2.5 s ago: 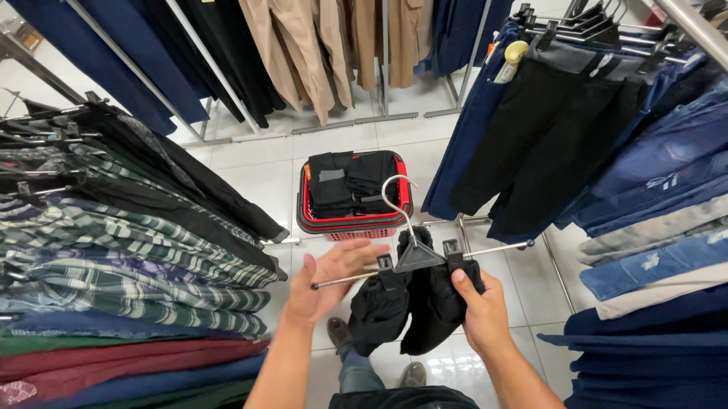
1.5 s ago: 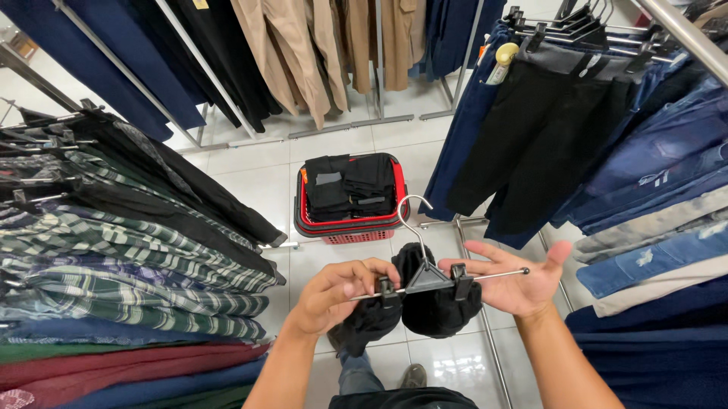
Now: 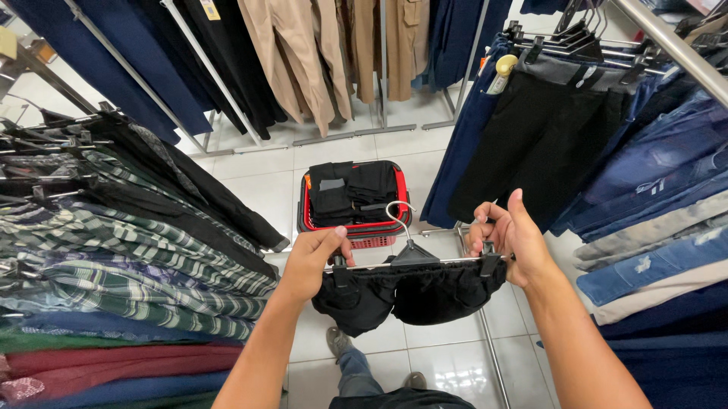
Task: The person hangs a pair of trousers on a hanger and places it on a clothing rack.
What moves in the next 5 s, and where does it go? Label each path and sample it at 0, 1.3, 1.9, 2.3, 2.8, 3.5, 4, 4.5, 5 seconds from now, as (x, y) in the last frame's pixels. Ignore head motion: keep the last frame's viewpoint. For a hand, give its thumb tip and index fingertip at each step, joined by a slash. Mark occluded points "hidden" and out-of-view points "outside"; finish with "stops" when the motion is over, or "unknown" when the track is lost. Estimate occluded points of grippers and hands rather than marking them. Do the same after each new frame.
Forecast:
black trousers: (407, 293) (409, 289) (429, 284) (410, 309) (399, 322) (412, 321) (429, 324) (429, 323) (436, 317)
metal clip hanger: (413, 257) (416, 243) (439, 240) (433, 267) (429, 287) (446, 281) (458, 283) (470, 278) (477, 273)
left hand: (346, 232)/(356, 262) (331, 223)/(360, 269) (360, 266)/(358, 259) (391, 288)/(390, 283) (382, 307)/(376, 292) (404, 301)/(402, 292) (397, 291)/(397, 287) (419, 299)/(414, 279) (417, 280)/(415, 279)
right hand: (525, 196)/(480, 226) (493, 203)/(483, 214) (503, 230)/(498, 222) (410, 283)/(408, 275) (402, 298)/(396, 293) (414, 316)/(411, 284) (423, 293)/(432, 291) (429, 297)/(435, 297) (427, 290)/(439, 289)

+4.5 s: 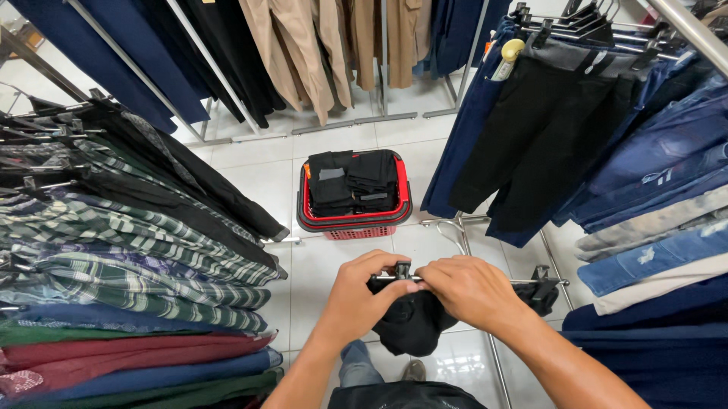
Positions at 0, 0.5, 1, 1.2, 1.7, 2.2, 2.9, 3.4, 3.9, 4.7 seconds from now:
black trousers: (427, 316) (434, 310) (429, 310) (429, 311) (430, 309) (425, 311) (409, 313) (401, 314) (404, 308) (419, 306)
metal clip hanger: (469, 270) (476, 265) (477, 263) (476, 262) (479, 264) (479, 262) (460, 269) (445, 281) (449, 275) (446, 266)
left hand: (417, 292)/(412, 272) (415, 272)/(413, 272) (410, 272)/(408, 274) (401, 272)/(400, 273) (399, 304)/(394, 271) (403, 296)/(391, 277) (393, 298)/(385, 293) (396, 303)/(389, 296) (396, 298)/(390, 297) (390, 289)/(384, 271)
right hand: (428, 289)/(433, 289) (426, 282)/(437, 282) (424, 284)/(437, 281) (427, 284)/(442, 283) (430, 287)/(443, 285) (439, 280)/(443, 279) (417, 294)/(412, 259) (409, 282)/(401, 280) (412, 280)/(405, 278) (418, 291)/(422, 244)

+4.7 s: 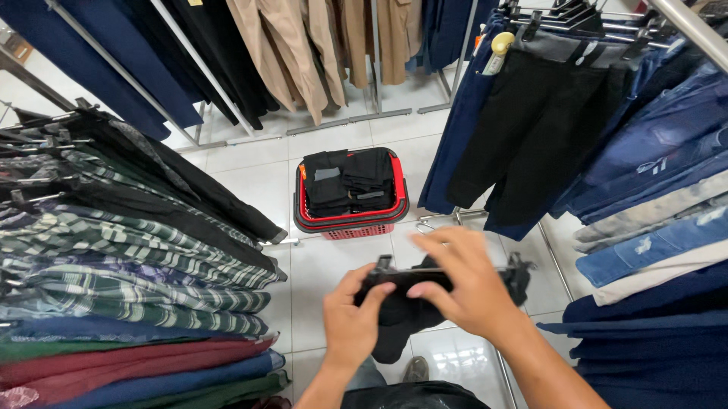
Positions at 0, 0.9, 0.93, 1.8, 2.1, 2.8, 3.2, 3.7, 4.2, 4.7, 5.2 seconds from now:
black trousers: (419, 307) (402, 287) (409, 288) (404, 320) (405, 320) (400, 322) (394, 323) (400, 320) stops
metal clip hanger: (444, 266) (382, 260) (382, 262) (370, 290) (368, 292) (365, 293) (359, 297) (359, 296) (359, 288) (353, 292) (350, 292)
left hand: (389, 291)/(382, 273) (379, 282)/(369, 257) (394, 287)/(386, 258) (413, 281)/(413, 272) (410, 279)/(410, 269) (417, 282)/(414, 271) (420, 285)/(412, 271) (418, 284)/(412, 268) (412, 287)/(414, 271) (418, 289)/(410, 273) (417, 291)/(408, 274)
right hand: (416, 293)/(419, 245) (433, 274)/(430, 263) (429, 276)/(424, 265) (418, 286)/(421, 285) (416, 293)/(416, 271) (414, 297)/(422, 272) (410, 302)/(424, 293) (411, 303)/(434, 293) (420, 302)/(430, 293) (429, 300)/(436, 290) (439, 292)/(436, 286)

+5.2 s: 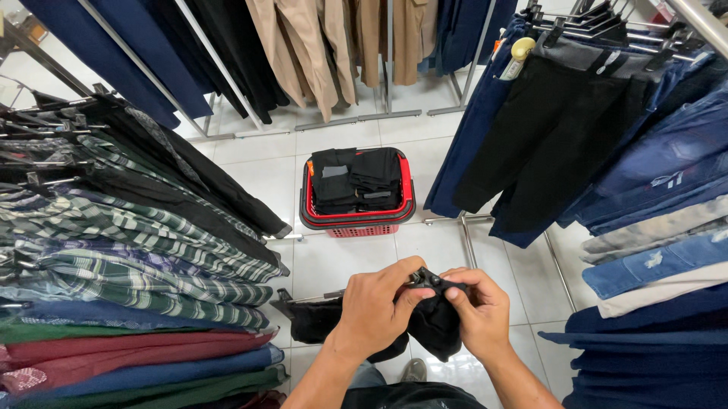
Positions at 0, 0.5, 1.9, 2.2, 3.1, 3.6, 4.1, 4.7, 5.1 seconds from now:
black trousers: (412, 320) (410, 318) (421, 277) (409, 251) (368, 162) (365, 139) (371, 154) (411, 176) (511, 142)
metal clip hanger: (359, 291) (358, 290) (400, 229) (411, 196) (380, 84) (386, 60) (392, 73) (442, 90) (577, 42)
left hand: (430, 294)/(419, 277) (428, 293)/(416, 278) (404, 244)/(397, 229) (417, 209)/(411, 190) unknown
right hand: (448, 296)/(446, 290) (436, 301)/(441, 288) (470, 242)/(470, 242) (443, 221)/(443, 189) (403, 114)/(405, 117) (412, 92)/(413, 92) (419, 108)/(427, 110) (462, 131)/(470, 128) (701, 90)/(711, 73)

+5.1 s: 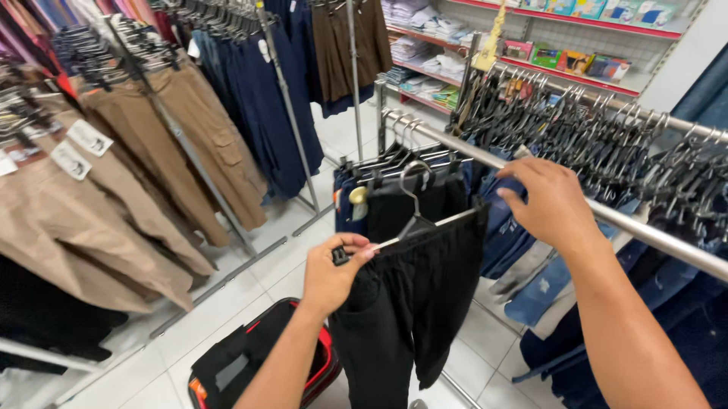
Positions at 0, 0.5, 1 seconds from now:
black trousers: (407, 301) (423, 220) (415, 242)
metal clip hanger: (417, 227) (432, 161) (433, 159)
left hand: (375, 257)/(370, 248) (394, 200)/(390, 195) (376, 262)/(364, 259)
right hand: (503, 200)/(500, 186) (510, 194)/(512, 173) (502, 183)/(509, 169)

